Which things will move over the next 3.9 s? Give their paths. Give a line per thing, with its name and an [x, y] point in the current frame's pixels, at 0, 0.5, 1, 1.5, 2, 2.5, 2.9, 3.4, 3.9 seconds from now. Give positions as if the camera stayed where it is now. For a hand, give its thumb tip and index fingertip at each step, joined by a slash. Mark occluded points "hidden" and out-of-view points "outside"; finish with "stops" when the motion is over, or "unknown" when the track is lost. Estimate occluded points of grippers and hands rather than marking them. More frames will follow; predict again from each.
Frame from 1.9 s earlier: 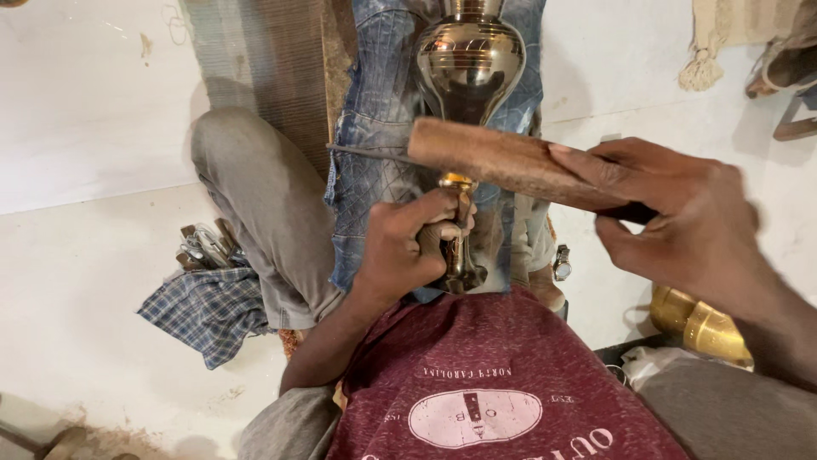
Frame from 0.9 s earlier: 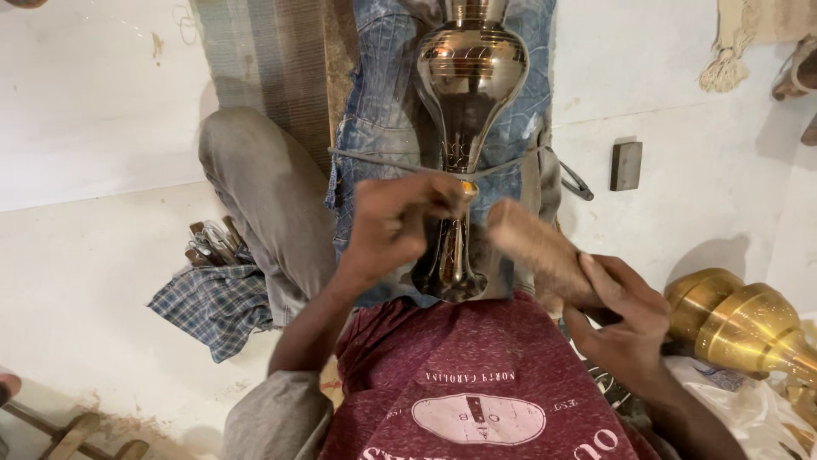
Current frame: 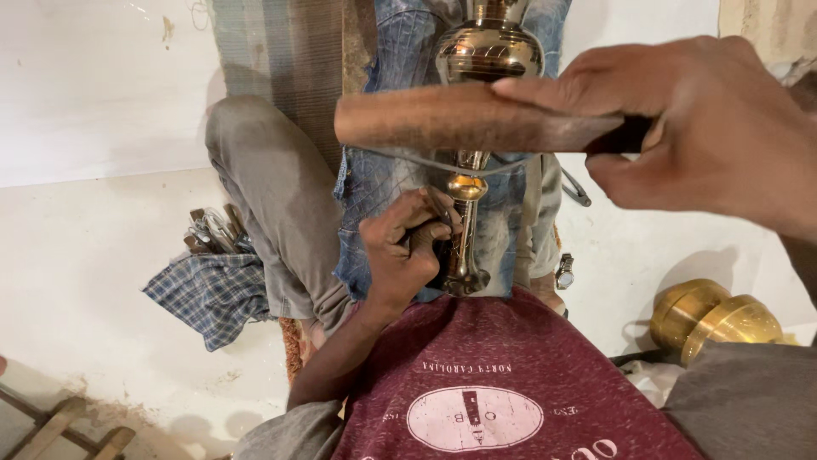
wooden mallet stick: [562, 121] [563, 178] [625, 166] [622, 251] [652, 349] [616, 262] [630, 231] [616, 176] [600, 114]
small metal chisel: [440, 208] [462, 195] [471, 199] [488, 209] [493, 244] [489, 210] [477, 213] [454, 192] [442, 192]
left hand: [434, 222]/[444, 214] [452, 202]/[462, 180] [455, 196]/[480, 178] [453, 220]/[497, 198] [462, 221]/[498, 232] [451, 216]/[495, 200] [443, 222]/[480, 204] [437, 200]/[460, 179] [437, 205]/[449, 185]
right hand: [594, 144]/[505, 88] [550, 218]/[563, 154] [611, 220]/[622, 152] [617, 272]/[635, 223] [627, 306]/[622, 289] [599, 287]/[631, 241] [656, 263]/[654, 209] [622, 222]/[623, 144] [639, 164]/[558, 124]

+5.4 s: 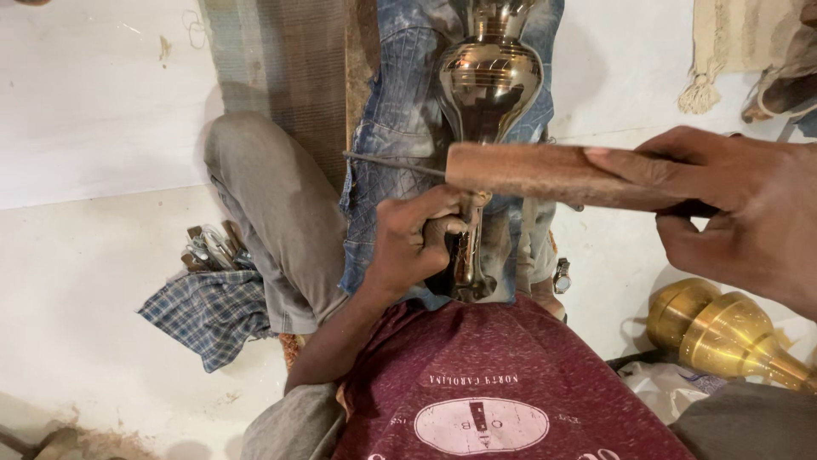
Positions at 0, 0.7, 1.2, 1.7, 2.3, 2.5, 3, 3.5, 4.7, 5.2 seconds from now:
wooden mallet stick: [613, 181] [564, 229] [472, 348] [563, 231] [610, 171] [621, 197] [591, 207] [597, 161] [650, 392] [631, 311]
small metal chisel: [463, 207] [438, 214] [420, 219] [458, 215] [475, 215] [475, 223] [469, 222] [475, 221] [500, 288] [493, 252]
left hand: [445, 216]/[466, 184] [435, 201]/[440, 185] [444, 229]/[429, 206] [449, 221]/[469, 198] [453, 232]/[477, 205] [445, 239]/[481, 209] [452, 228]/[474, 208] [449, 243]/[470, 210] [468, 254]/[511, 287] [473, 262]/[501, 251]
right hand: [671, 221]/[613, 153] [586, 254]/[556, 192] [481, 295]/[482, 282] [539, 256]/[541, 237] [640, 211]/[618, 148] [626, 232]/[628, 174] [610, 233]/[580, 187] [627, 198]/[607, 156] [591, 350]/[592, 371] [603, 325]/[644, 301]

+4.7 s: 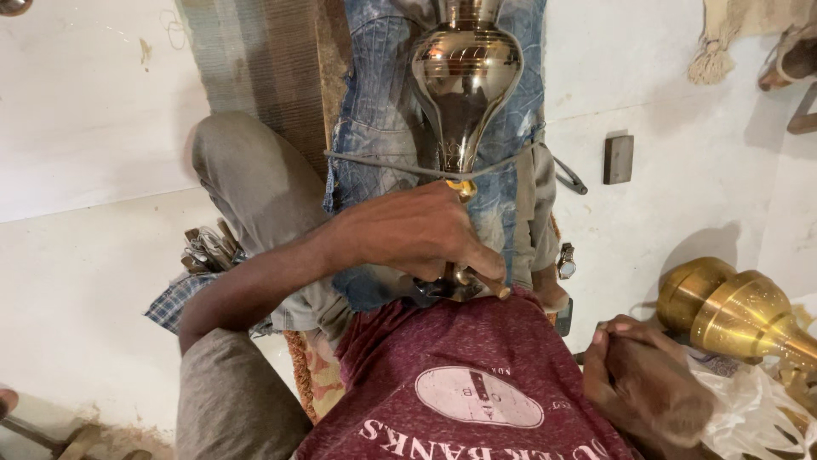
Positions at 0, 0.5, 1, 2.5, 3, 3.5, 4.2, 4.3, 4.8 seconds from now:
wooden mallet stick: [651, 381] [629, 300] [638, 199] [561, 209] [593, 258] [585, 364] [578, 285] [565, 249] [563, 204]
small metal chisel: [490, 282] [479, 247] [461, 241] hidden [475, 249] [487, 298] [447, 240] stops
left hand: [457, 248]/[502, 281] [459, 257]/[487, 245] [435, 239]/[468, 229] [435, 262]/[464, 226] [452, 270]/[481, 246] [454, 264]/[493, 299] [448, 248]/[459, 235] [443, 248]/[458, 229] [426, 252]/[455, 232]
right hand: [591, 338]/[592, 360] [601, 314]/[641, 290] [616, 256]/[622, 191] [588, 235]/[572, 193] [598, 285]/[604, 237] [565, 365]/[591, 346] [551, 308]/[566, 275] [543, 278]/[573, 232] [587, 228]/[573, 176]

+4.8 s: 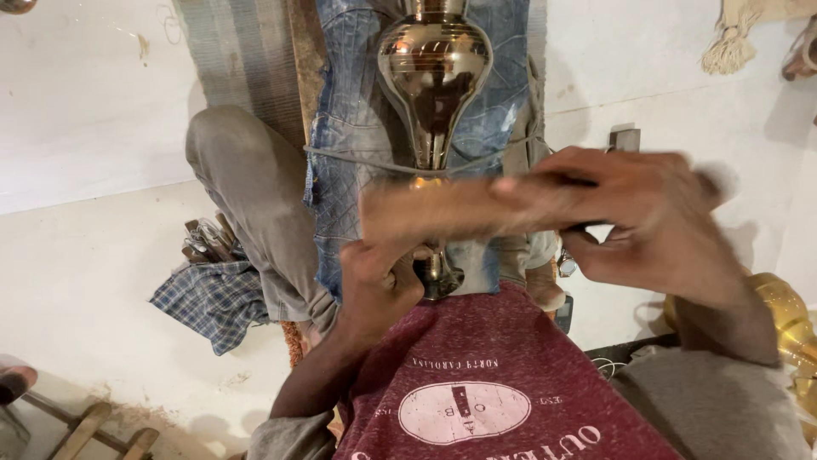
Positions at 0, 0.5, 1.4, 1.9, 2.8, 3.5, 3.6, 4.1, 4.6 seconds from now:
wooden mallet stick: [536, 202] [516, 177] [509, 203] [522, 164] [596, 167] [614, 280] [543, 272] [556, 184] [521, 107]
small metal chisel: [426, 235] [426, 238] [399, 205] [406, 204] [438, 198] [485, 239] [482, 234] [398, 197] [401, 194]
left hand: [404, 249]/[432, 229] [404, 254]/[415, 225] [416, 212]/[409, 195] [403, 209]/[396, 182] [420, 230]/[440, 176] [434, 217]/[479, 220] [441, 217]/[481, 223] [397, 201]/[408, 184] [399, 217]/[408, 189]
right hand: [564, 226]/[541, 174] [557, 213]/[505, 176] [489, 234]/[513, 193] [553, 185]/[522, 154] [609, 213]/[598, 155] [556, 290]/[572, 271] [544, 293]/[559, 260] [539, 220]/[564, 165] [586, 156]/[486, 107]

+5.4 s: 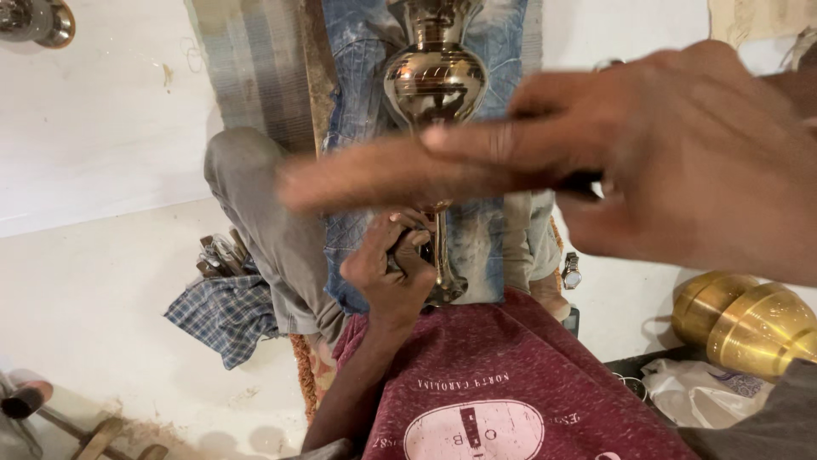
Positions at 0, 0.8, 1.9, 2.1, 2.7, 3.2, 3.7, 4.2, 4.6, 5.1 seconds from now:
wooden mallet stick: [536, 147] [565, 187] [599, 216] [592, 239] [539, 301] [511, 211] [512, 139] [574, 163] [523, 177] [555, 195]
small metal chisel: [408, 222] hidden [467, 217] [470, 218] [485, 247] [402, 219] [414, 217] [419, 227] [422, 236] hidden
left hand: [405, 235]/[400, 201] [402, 249]/[409, 208] [432, 250]/[462, 203] [435, 249]/[466, 205] [442, 227]/[478, 225] [410, 226]/[410, 204] [410, 243]/[416, 225] [406, 253]/[408, 229] [414, 236]/[418, 228] [404, 254]/[413, 252]
right hand: [594, 199]/[481, 151] [581, 208]/[538, 162] [582, 257]/[611, 192] [582, 277]/[607, 219] [533, 325]/[560, 288] [520, 249]/[527, 188] [583, 182]/[477, 135] [591, 195]/[452, 160] [554, 202]/[467, 152] [561, 221]/[526, 171]

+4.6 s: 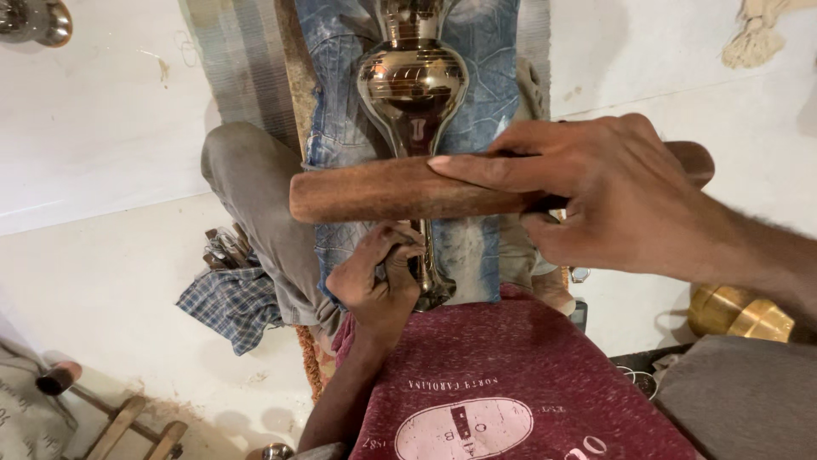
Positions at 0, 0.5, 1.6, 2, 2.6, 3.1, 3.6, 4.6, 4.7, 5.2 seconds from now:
wooden mallet stick: [504, 183] [531, 207] [559, 278] [517, 238] [558, 171] [553, 195] [535, 216] [530, 200] [517, 189] [509, 204]
small metal chisel: [406, 239] hidden [459, 229] [385, 231] [399, 230] hidden hidden [413, 249] [416, 250] [412, 258]
left hand: [398, 239]/[401, 231] [393, 254]/[401, 252] [419, 234]/[453, 226] [397, 237]/[397, 217] [388, 249]/[396, 224] [399, 263]/[401, 241] [406, 278]/[402, 241] [395, 256]/[410, 231] [399, 270]/[411, 238] [409, 283]/[392, 254]
right hand: [539, 208]/[443, 157] [542, 230]/[492, 186] [559, 312]/[577, 256] [519, 272]/[533, 214] [583, 196]/[495, 175] [549, 235]/[431, 187] [558, 238]/[478, 211] [548, 243]/[546, 170] [548, 230]/[526, 181] [538, 223]/[460, 207]

